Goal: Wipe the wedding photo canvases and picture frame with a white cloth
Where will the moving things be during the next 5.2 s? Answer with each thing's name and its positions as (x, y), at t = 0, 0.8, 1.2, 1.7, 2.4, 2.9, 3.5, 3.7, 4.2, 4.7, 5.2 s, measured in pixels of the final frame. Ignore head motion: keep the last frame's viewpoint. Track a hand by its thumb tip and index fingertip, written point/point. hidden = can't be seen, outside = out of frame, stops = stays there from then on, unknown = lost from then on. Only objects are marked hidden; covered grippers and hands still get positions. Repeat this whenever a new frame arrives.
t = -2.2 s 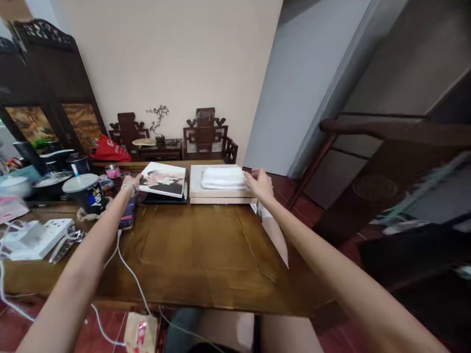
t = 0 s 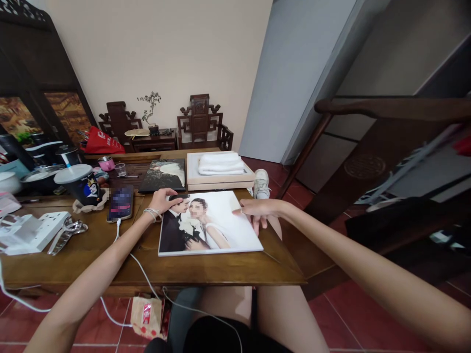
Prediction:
white cloth: (220, 163) (220, 163) (220, 161) (222, 161) (226, 152) (225, 205) (247, 185) (267, 173) (247, 217) (241, 204) (241, 213)
left hand: (183, 200)/(179, 197) (184, 201)/(180, 198) (184, 200)/(180, 198) (184, 201)/(179, 197) (188, 191)/(182, 182) (209, 193)/(203, 184) (190, 212)/(184, 201) (176, 229)/(170, 218) (184, 231)/(185, 219) (183, 227)/(184, 213) (184, 230)/(183, 216)
right hand: (230, 217)/(239, 221) (211, 174)/(210, 174) (206, 171)/(207, 172) (215, 166)/(211, 163) (240, 139)/(238, 131) (238, 199)/(232, 185) (249, 189)/(253, 172) (267, 185)/(264, 172) (249, 237)/(241, 243) (250, 216)/(234, 220) (239, 230)/(228, 233)

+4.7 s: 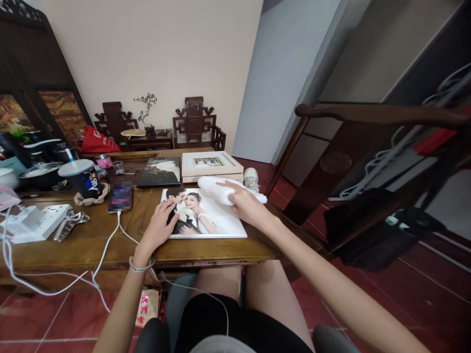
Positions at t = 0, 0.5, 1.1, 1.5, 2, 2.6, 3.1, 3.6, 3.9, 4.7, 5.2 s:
white cloth: (228, 191) (228, 199) (227, 191) (233, 207) (228, 199) (232, 215) (222, 190) (236, 212) (240, 218) (240, 221) (237, 197)
right hand: (236, 204)/(224, 208) (228, 216)/(218, 220) (227, 199)/(220, 204) (233, 224)/(224, 227) (225, 215)/(218, 217) (227, 233)/(216, 231) (217, 203)/(209, 203) (235, 235)/(221, 237) (241, 241)/(226, 243) (239, 246)/(224, 247) (235, 214)/(225, 215)

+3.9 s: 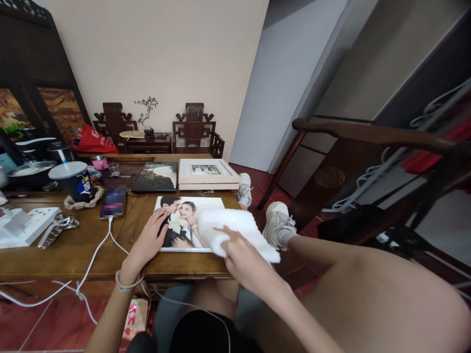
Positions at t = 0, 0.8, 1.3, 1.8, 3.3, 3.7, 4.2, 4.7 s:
white cloth: (235, 231) (235, 235) (233, 208) (234, 230) (229, 217) (221, 205) (226, 212) (236, 237)
right hand: (235, 255)/(220, 256) (232, 261)/(217, 260) (230, 226)/(220, 225) (238, 256)/(224, 261) (228, 236)/(219, 239) (216, 224)/(211, 226) (221, 227)/(217, 231) (234, 265)/(227, 270)

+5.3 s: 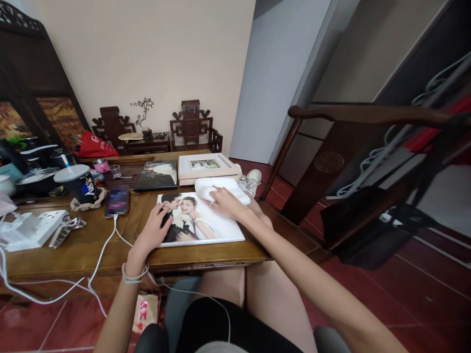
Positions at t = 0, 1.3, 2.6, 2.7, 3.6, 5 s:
white cloth: (221, 191) (230, 224) (219, 194) (219, 194) (220, 201) (219, 222)
right hand: (213, 203)/(210, 203) (228, 254)/(220, 255) (209, 206)/(206, 206) (209, 205)/(206, 205) (211, 216)/(206, 215) (203, 245)/(202, 245)

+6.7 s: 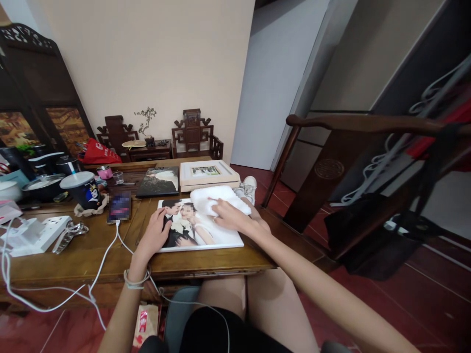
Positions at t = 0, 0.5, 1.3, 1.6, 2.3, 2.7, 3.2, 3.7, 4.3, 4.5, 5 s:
white cloth: (219, 202) (226, 236) (213, 243) (209, 216) (212, 233) (220, 214) (205, 238) (187, 198) (219, 200) (229, 219) (222, 206)
right hand: (218, 216)/(214, 219) (236, 266)/(229, 275) (215, 275)/(205, 276) (206, 236)/(200, 238) (216, 259)/(208, 266) (210, 228)/(204, 230) (224, 263)/(217, 270) (185, 207)/(180, 211) (213, 209)/(210, 213) (228, 241)/(223, 247) (220, 220)/(216, 224)

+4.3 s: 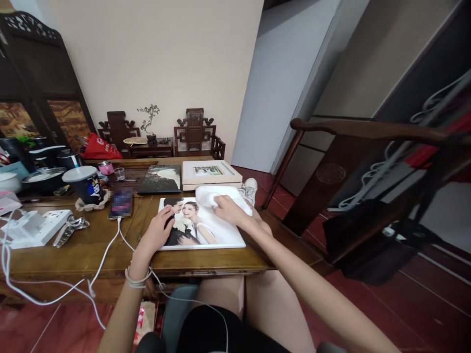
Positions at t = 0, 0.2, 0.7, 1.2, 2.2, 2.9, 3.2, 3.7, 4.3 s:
white cloth: (222, 200) (231, 219) (225, 206) (226, 206) (223, 202) (224, 206) (224, 202) (230, 232) (220, 217)
right hand: (216, 208)/(212, 212) (230, 240)/(225, 247) (222, 220)/(218, 223) (228, 225)/(225, 227) (222, 214)/(217, 216) (221, 220)/(216, 222) (220, 215)/(215, 218) (233, 259)/(224, 264) (214, 234)/(207, 235)

